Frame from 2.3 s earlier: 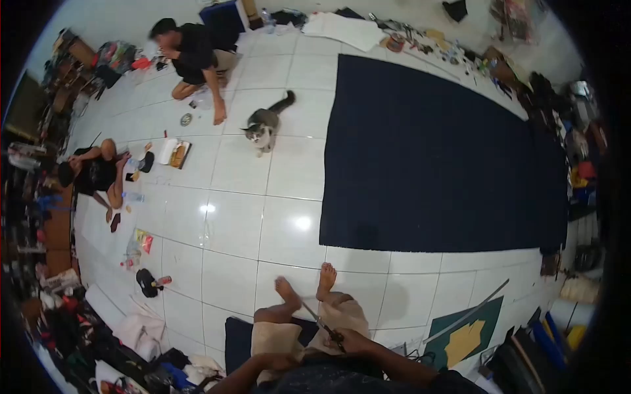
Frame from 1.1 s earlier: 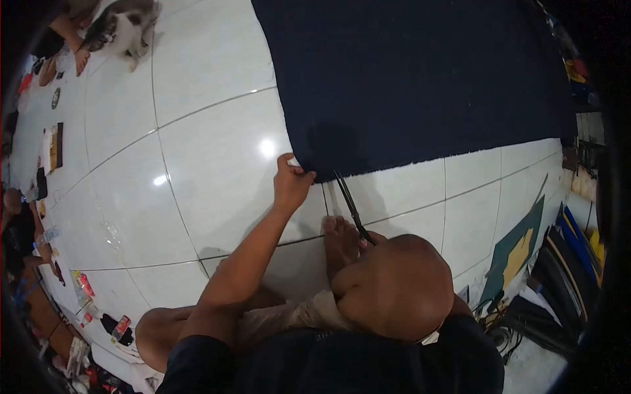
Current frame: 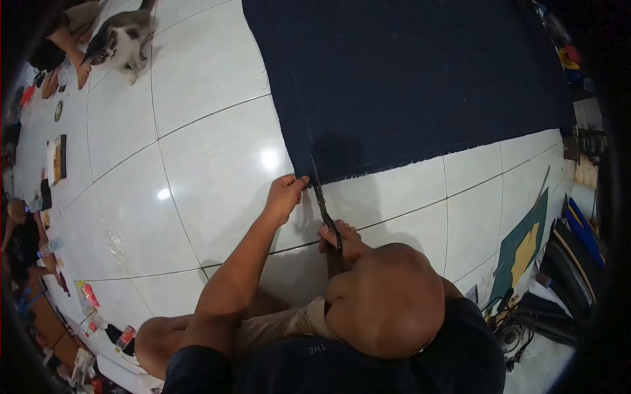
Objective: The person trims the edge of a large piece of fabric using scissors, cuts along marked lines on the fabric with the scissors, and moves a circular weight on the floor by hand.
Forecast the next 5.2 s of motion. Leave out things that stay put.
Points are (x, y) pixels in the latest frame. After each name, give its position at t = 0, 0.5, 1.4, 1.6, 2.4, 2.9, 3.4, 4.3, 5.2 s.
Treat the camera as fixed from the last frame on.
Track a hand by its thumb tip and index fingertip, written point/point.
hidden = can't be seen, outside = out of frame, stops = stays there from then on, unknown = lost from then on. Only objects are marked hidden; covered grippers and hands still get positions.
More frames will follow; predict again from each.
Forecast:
large black-handled scissors: (322, 204) (324, 207) (323, 210) (323, 207) (321, 204) (316, 189) (310, 167) (300, 122) (288, 85)
right hand: (317, 235)/(324, 244) (322, 229)/(323, 239) (325, 227)/(325, 241) (320, 230)/(323, 243) (319, 228)/(325, 238) (312, 209)/(318, 223) (306, 187)/(311, 202) (294, 133)/(304, 159) (280, 95)/(291, 117)

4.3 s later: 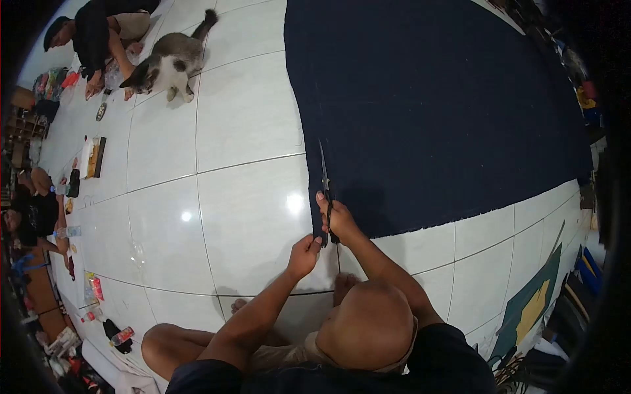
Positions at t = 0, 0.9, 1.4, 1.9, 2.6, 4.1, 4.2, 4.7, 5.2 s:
large black-handled scissors: (326, 185) (320, 149) (316, 130) (311, 103) (306, 77) (304, 64) (305, 64) (303, 54) (304, 57)
narrow navy fabric strip: (317, 215) (315, 206) (314, 194) (312, 178) (309, 162) (306, 123) (305, 111) (304, 111) (303, 106)
left hand: (319, 239)/(321, 247) (319, 240)/(317, 252) (317, 243)/(315, 254) (318, 242)/(318, 251) (317, 241)/(317, 250) (301, 92)/(290, 79) stops
right hand: (319, 195)/(325, 219) (311, 159)/(318, 179) (306, 136)/(315, 156) (302, 106)/(310, 126) (297, 78)/(305, 96) (297, 67)/(305, 85) (297, 67)/(306, 85) (296, 56)/(303, 75) (297, 63)/(304, 78)

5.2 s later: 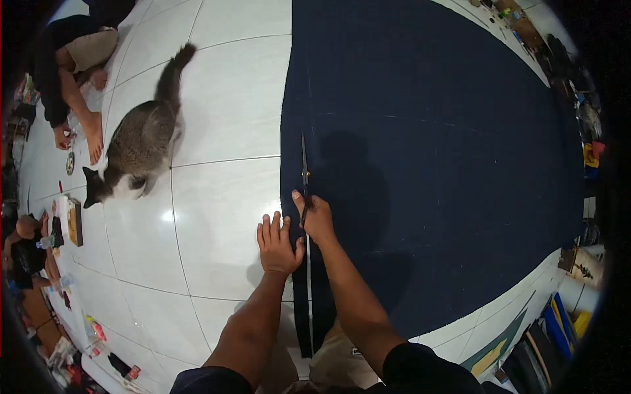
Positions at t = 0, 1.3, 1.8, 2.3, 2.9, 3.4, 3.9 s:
large black-handled scissors: (306, 178) (300, 101) (298, 74) (296, 73) (294, 62) (294, 46) (294, 23)
narrow navy fabric strip: (299, 271) (294, 222) (292, 197) (290, 176) (286, 143) (285, 127) (286, 111)
left hand: (298, 239)/(285, 219) (299, 240)/(285, 220) (297, 239)/(285, 220) (282, 193)/(276, 185) (279, 101)/(282, 88) stops
right hand: (295, 194)/(303, 211) (289, 108)/(295, 131) (286, 79)/(292, 103) (285, 77)/(292, 99) (285, 67)/(291, 86) (285, 52)/(290, 69) (285, 28)/(291, 44)

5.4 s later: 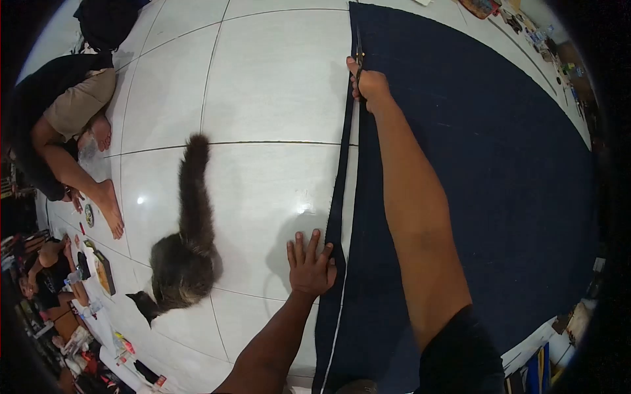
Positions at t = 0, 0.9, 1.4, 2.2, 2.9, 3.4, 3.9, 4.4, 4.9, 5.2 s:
large black-handled scissors: (360, 57) (355, 25) (356, 19) (385, 379) outside outside outside outside outside outside
narrow navy fabric strip: (334, 231) (333, 229) (332, 227) (331, 281) outside outside outside outside stops
left hand: (330, 261)/(330, 245) (330, 260)/(329, 246) (331, 260)/(328, 246) (322, 256)/(317, 249) outside outside outside stops
right hand: (346, 58)/(354, 81) (343, 23)/(348, 43) (339, 36)/(349, 56) (364, 391)/(366, 387) outside outside stops

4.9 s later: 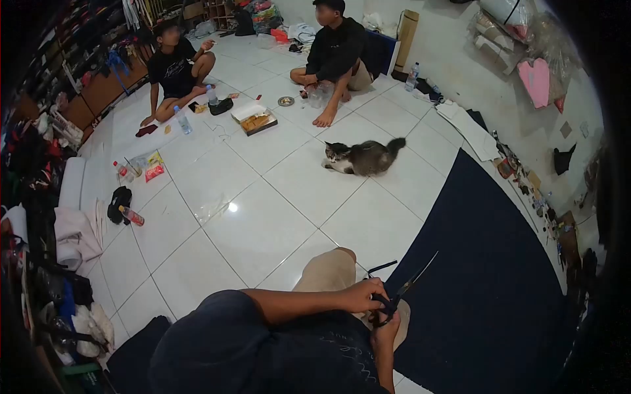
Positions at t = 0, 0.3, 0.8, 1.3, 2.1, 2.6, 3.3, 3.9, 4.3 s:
large black-handled scissors: (403, 290) (412, 293) (398, 287) (413, 287) (425, 287) (415, 281) (425, 300) (425, 295) (415, 298)
narrow navy fabric strip: (382, 300) (387, 301) (385, 307) (402, 310) (418, 313) (408, 309) (408, 313) (397, 307) (393, 305)
left hand: (381, 307)/(387, 299) (383, 304)/(388, 300) (369, 306)/(379, 302) (379, 301)/(390, 297) (393, 307)/(409, 298) (388, 296)/(392, 293) (393, 304)/(406, 298) (390, 309)/(398, 299) (388, 306)/(396, 296)
right hand: (380, 304)/(383, 303) (383, 303)/(388, 301) (372, 310)/(376, 301) (387, 302)/(391, 296) (394, 299)/(398, 294) (387, 304)/(393, 297) (395, 307)/(395, 305) (399, 307)/(399, 303) (398, 307)/(394, 304)

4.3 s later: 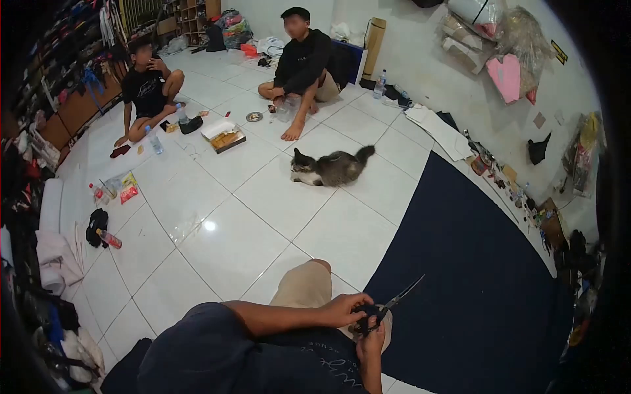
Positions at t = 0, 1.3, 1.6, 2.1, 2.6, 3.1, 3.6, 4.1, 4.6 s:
large black-handled scissors: (391, 303) (398, 311) (398, 309) (399, 312) (438, 366) outside (406, 377) outside hidden
narrow navy fabric strip: (367, 313) (370, 316) (370, 318) (367, 319) (389, 349) outside outside stops
left hand: (364, 314)/(371, 304) (362, 317)/(370, 307) (365, 318)/(370, 309) (361, 316)/(368, 306) (320, 286)/(321, 282) (313, 287)/(315, 283) (323, 311)/(332, 287) (274, 378)/(285, 360) (298, 333)/(294, 318)
right hand: (375, 314)/(370, 311) (371, 317)/(374, 312) (373, 319)/(376, 315) (372, 318)/(379, 313) (415, 366)/(418, 371) outside (388, 384)/(389, 389) outside unknown

